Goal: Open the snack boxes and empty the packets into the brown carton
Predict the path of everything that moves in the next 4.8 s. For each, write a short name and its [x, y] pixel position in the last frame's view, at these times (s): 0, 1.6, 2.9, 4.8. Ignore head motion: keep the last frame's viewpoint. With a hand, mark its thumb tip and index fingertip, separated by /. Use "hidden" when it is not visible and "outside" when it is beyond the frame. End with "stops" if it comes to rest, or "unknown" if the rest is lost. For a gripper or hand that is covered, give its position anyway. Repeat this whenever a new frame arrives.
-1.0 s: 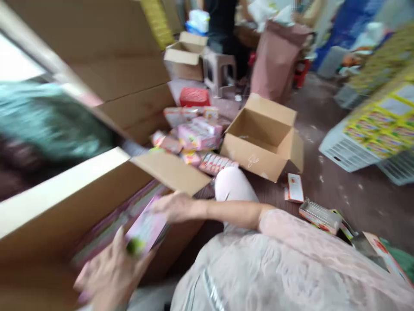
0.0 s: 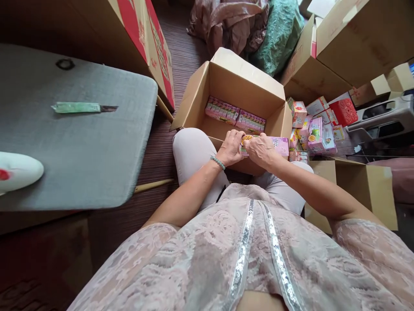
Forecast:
pink passion-fruit snack box: [265, 147] [295, 140] stops
pink passion-fruit snack box: [251, 122] [251, 122] hidden [255, 148]
small knife with cream handle: hidden hidden [289, 118] [293, 133]
left hand: [247, 152]/[245, 138] [300, 145]/[295, 145] unknown

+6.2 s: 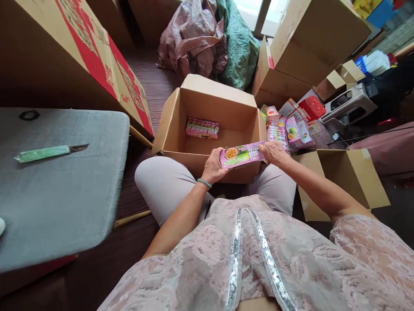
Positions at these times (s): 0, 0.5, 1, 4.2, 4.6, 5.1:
pink passion-fruit snack box: [244, 155] [245, 154] [247, 156] [232, 160] [232, 160] hidden
pink passion-fruit snack box: [202, 129] [202, 129] [202, 129] hidden [230, 127] [237, 150]
small knife with cream handle: hidden hidden hidden [252, 121] [258, 115] hidden
right hand: [263, 148]/[261, 151] [271, 148]/[269, 149] [290, 141]/[291, 146] [250, 121]/[249, 124] [257, 116]/[253, 123] [243, 149]/[240, 151]

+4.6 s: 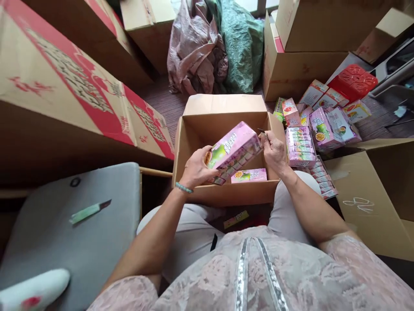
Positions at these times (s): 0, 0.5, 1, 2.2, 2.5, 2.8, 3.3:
pink passion-fruit snack box: [233, 152] [242, 185] [238, 187] [241, 177] [238, 180] [227, 185] [245, 182]
small knife with cream handle: [263, 133] hidden hidden hidden [109, 235] stops
left hand: [221, 169]/[214, 150] [234, 197]/[222, 179] [232, 194]/[222, 179] [235, 184]/[229, 171] [233, 186]/[228, 175] [234, 193]/[221, 175] [234, 178]/[231, 179]
right hand: [261, 135]/[260, 143] [250, 179]/[249, 178] [228, 191]/[230, 187] unknown

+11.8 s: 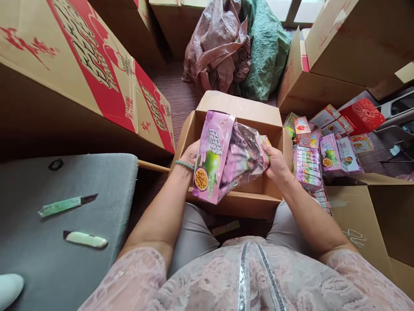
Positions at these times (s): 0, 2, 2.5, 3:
pink passion-fruit snack box: [226, 157] [371, 145] hidden hidden
left hand: [214, 139]/[222, 136] [257, 158]/[248, 153] unknown
right hand: [256, 142]/[256, 143] [400, 149]/[388, 153] unknown

